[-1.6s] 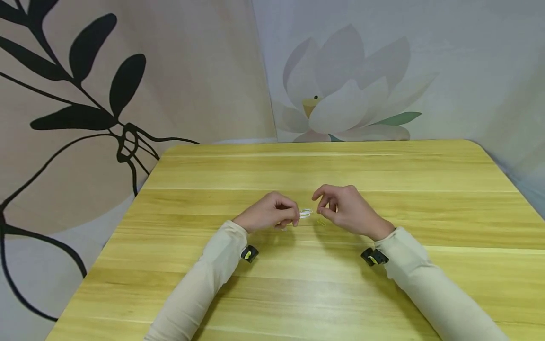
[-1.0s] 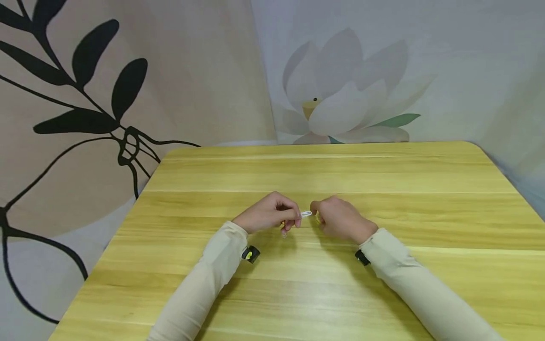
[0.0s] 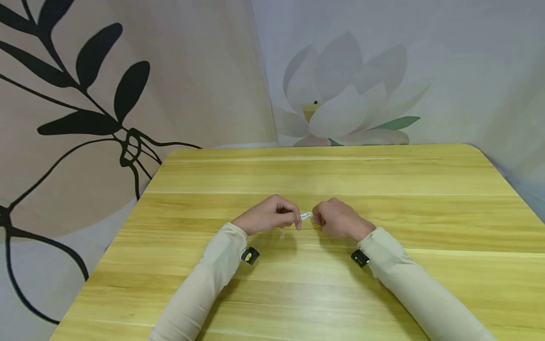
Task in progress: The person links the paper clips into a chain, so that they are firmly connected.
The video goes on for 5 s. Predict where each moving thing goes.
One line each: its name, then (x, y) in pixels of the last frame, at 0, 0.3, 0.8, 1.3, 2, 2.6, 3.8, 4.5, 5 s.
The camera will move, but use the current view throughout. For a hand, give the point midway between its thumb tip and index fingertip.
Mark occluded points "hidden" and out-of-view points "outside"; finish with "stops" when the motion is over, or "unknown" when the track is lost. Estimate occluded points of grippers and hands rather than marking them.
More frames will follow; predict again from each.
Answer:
multicolored paper clip chain: (291, 224) (284, 227) (284, 229) (284, 229) (282, 229) (276, 227) stops
yellow paper clip: (318, 224) (316, 218) (313, 213) (309, 211) (305, 212) (306, 210) (304, 215) stops
right hand: (318, 226) (309, 218) (306, 215) (303, 213) (301, 215) (306, 208) (330, 195) (326, 202) (326, 201)

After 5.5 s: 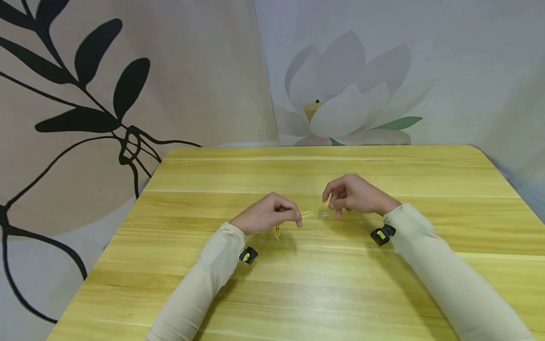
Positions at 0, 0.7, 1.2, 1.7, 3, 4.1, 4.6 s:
multicolored paper clip chain: (278, 229) (279, 233) (283, 231) (289, 228) (294, 227) (275, 224) (276, 230)
yellow paper clip: (329, 200) (321, 205) (313, 210) (312, 209) (309, 204) (312, 206) (314, 212)
left hand: (295, 220) (296, 221) (298, 221) (300, 219) (300, 212) (303, 211) (303, 217)
right hand: (322, 204) (315, 209) (309, 213) (311, 211) (309, 203) (315, 212) (320, 214)

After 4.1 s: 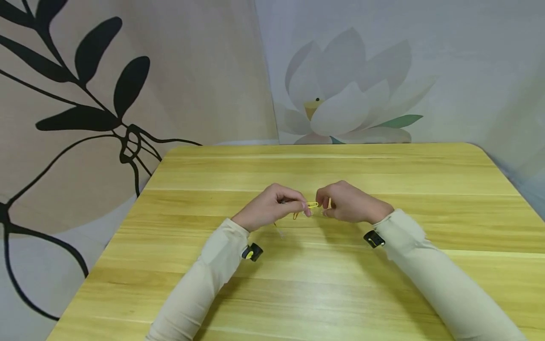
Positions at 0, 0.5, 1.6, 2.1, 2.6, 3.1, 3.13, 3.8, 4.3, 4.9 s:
white paper clip: (325, 212) (325, 212) (322, 210) (321, 198) (317, 189) (314, 194) (314, 194) (310, 194) (311, 192) (312, 197)
right hand: (315, 210) (320, 212) (315, 211) (314, 199) (311, 194) (309, 198) (309, 197) (304, 196) (305, 195) (307, 202)

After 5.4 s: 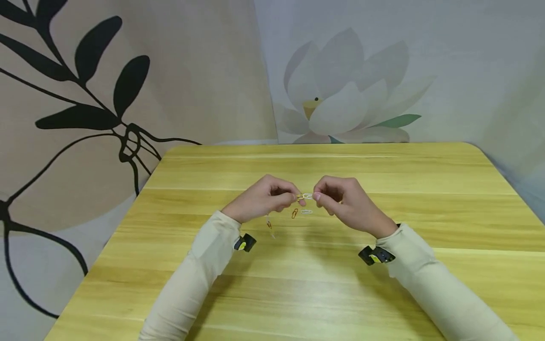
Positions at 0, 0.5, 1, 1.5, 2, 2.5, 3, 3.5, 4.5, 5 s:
multicolored paper clip chain: (269, 223) (271, 221) (270, 221) (270, 220) (270, 221) (259, 231) (259, 232) (258, 232) (258, 231) (262, 234)
white paper clip: (308, 196) (309, 198) (310, 198) (310, 199) (309, 199) (299, 211) stops
white paper clip: (307, 212) (307, 212) (307, 212) hidden hidden hidden (297, 223) (302, 216) (297, 207) (294, 210)
left hand: (294, 200) (298, 204) (298, 204) (299, 205) (298, 205) (288, 216) (286, 215) (285, 216) (284, 215) (291, 215)
right hand: (309, 199) (304, 194) (299, 208) (304, 208) (303, 208) (296, 217) (295, 218) (299, 210) (296, 198) (294, 202)

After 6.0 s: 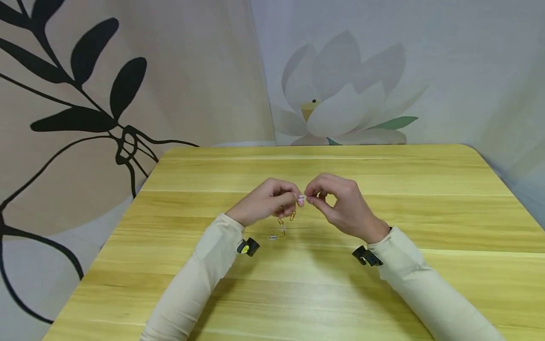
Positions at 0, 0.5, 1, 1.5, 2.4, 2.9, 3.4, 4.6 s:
multicolored paper clip chain: (282, 224) (267, 225) (263, 224) (265, 223) (264, 222) (264, 222) (264, 223) (267, 225)
orange paper clip: (293, 215) (293, 215) (293, 215) (293, 216) (300, 245) (298, 248) hidden (302, 210)
right hand: (301, 198) (297, 202) (292, 205) (290, 211) (296, 218) (290, 246) (291, 247) (296, 215)

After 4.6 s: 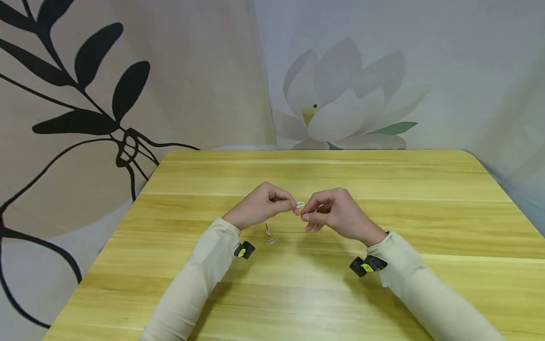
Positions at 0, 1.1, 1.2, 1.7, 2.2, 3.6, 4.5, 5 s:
multicolored paper clip chain: (267, 228) (270, 226) (270, 225) (270, 223) (270, 218) (284, 218) (297, 216) (303, 210)
orange paper clip: (302, 213) (305, 203) (305, 202) (305, 199) (308, 189) (291, 193) (293, 211) (298, 207)
left hand: (291, 208) (293, 206) (293, 205) (298, 203) (296, 195) (281, 199) (283, 214) (288, 210)
right hand: (297, 218) (300, 207) (298, 207) (280, 225) (268, 243) (313, 233) (328, 210) (323, 203)

